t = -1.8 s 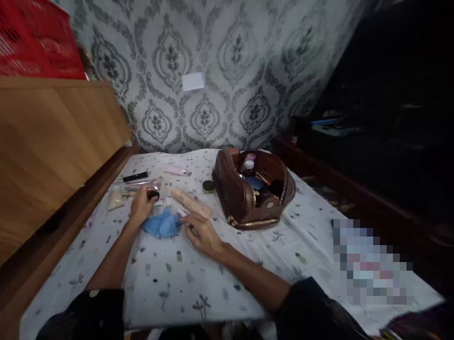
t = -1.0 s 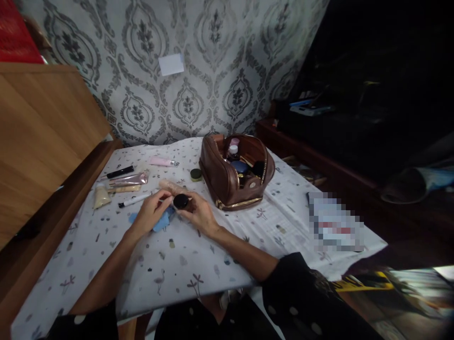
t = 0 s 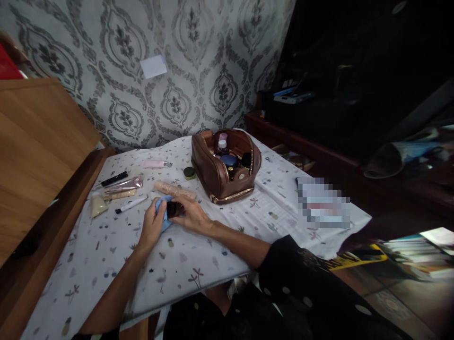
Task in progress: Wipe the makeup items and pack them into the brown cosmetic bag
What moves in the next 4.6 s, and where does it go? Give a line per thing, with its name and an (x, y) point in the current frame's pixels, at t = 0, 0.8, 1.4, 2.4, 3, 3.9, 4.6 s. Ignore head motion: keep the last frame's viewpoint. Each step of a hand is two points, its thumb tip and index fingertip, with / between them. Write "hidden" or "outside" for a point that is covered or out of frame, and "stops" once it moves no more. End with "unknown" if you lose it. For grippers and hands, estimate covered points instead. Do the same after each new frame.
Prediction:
blue cleaning cloth: (162, 214) (170, 216) (172, 217) hidden (168, 218) (168, 223) (171, 228)
left hand: (165, 200)/(167, 205) (171, 208)/(168, 211) (174, 207)/(170, 206) unknown

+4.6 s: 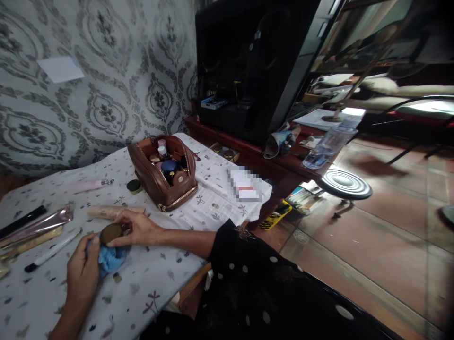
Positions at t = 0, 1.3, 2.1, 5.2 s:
blue cleaning cloth: (110, 259) (118, 259) (92, 266) (92, 266)
left hand: (98, 236)/(101, 241) (115, 242)/(113, 225) (77, 250)/(78, 238) (158, 181)/(165, 180)
right hand: (102, 251)/(111, 226) (106, 234)/(110, 229) (105, 237)/(110, 220) unknown

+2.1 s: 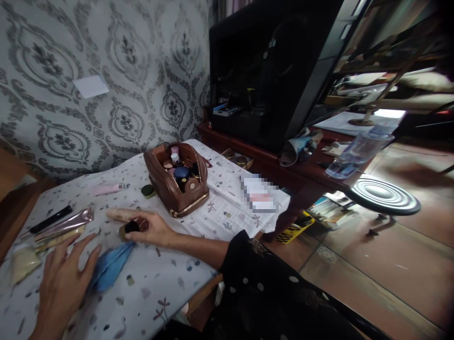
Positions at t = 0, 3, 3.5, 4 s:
left hand: (97, 248)/(98, 237) (171, 187)/(177, 186) unknown

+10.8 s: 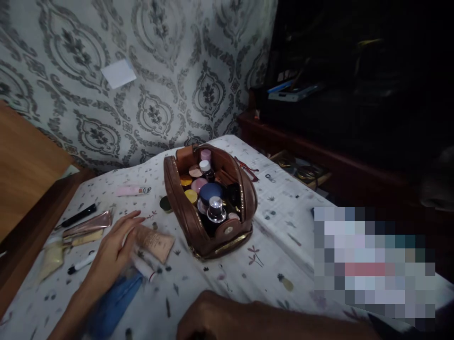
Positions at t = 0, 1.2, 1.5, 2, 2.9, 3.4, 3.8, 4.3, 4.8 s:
blue cleaning cloth: (117, 302) (117, 302) (117, 302) (118, 302) (157, 200) (137, 279) (135, 289) (132, 288) (133, 297)
round jar with dark green lid: (165, 204) (165, 204) (165, 204) (165, 204) (163, 202) (147, 267) (149, 278) (144, 278) (140, 277)
left hand: (136, 230)/(145, 221) (117, 247)/(128, 242) (119, 247)/(129, 244) (113, 301)/(122, 282) (160, 205)/(159, 194) (141, 279)/(139, 257) (133, 273)/(136, 274) (123, 263)/(132, 268) (121, 265)/(140, 259)
right hand: outside (146, 271)/(144, 271) (148, 273)/(143, 270) (155, 266)/(148, 262) (156, 265)/(147, 265) (147, 282)/(139, 255) (145, 297)/(136, 268) (139, 302)/(135, 265) (131, 303)/(133, 263)

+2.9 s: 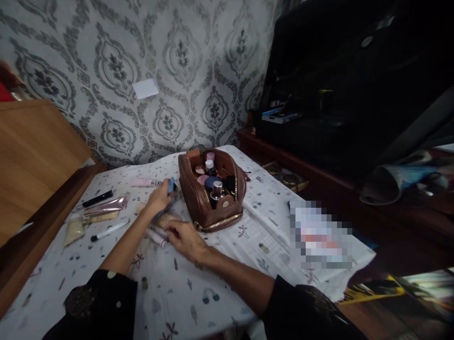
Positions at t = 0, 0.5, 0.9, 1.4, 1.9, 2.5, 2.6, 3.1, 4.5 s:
blue cleaning cloth: (169, 189) (156, 239) (153, 247) (150, 247) (151, 253) (148, 258) (148, 257) (150, 259) (139, 263)
round jar with dark green lid: (174, 191) (164, 231) (163, 241) (161, 239) (159, 236) (158, 238) (159, 238) (160, 234) (164, 229)
left hand: (172, 193)/(171, 184) (162, 235)/(159, 223) (156, 231)/(155, 235) (148, 225)/(152, 232) (148, 224)/(157, 227) (152, 224)/(154, 231) (151, 224)/(155, 230) (149, 222)/(156, 250) (149, 235)/(153, 229)
right hand: (169, 234)/(162, 233) (162, 244)/(157, 224) (160, 254)/(154, 233) (157, 255)/(154, 230) (152, 253)/(153, 228) (153, 254)/(152, 227) (153, 253)/(152, 226) (153, 250)/(156, 222) (156, 243)/(159, 220)

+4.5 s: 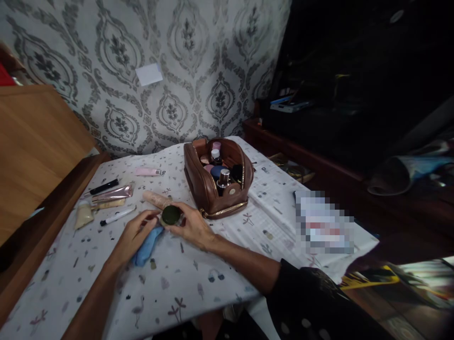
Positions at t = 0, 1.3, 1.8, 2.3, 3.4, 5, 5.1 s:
blue cleaning cloth: (148, 246) (156, 249) (143, 244) (135, 246) stops
round jar with dark green lid: (171, 215) (172, 216) (178, 207) (174, 213) (195, 154) hidden hidden
left hand: (157, 220)/(161, 215) (159, 224)/(162, 221) (141, 245)/(133, 252) (150, 224)/(153, 212) (202, 155)/(195, 150) unknown
right hand: (164, 228)/(166, 206) (165, 228)/(166, 208) (170, 215)/(175, 201) (166, 225)/(169, 205) (222, 154)/(211, 154) (219, 179)/(235, 176) (219, 180)/(235, 176)

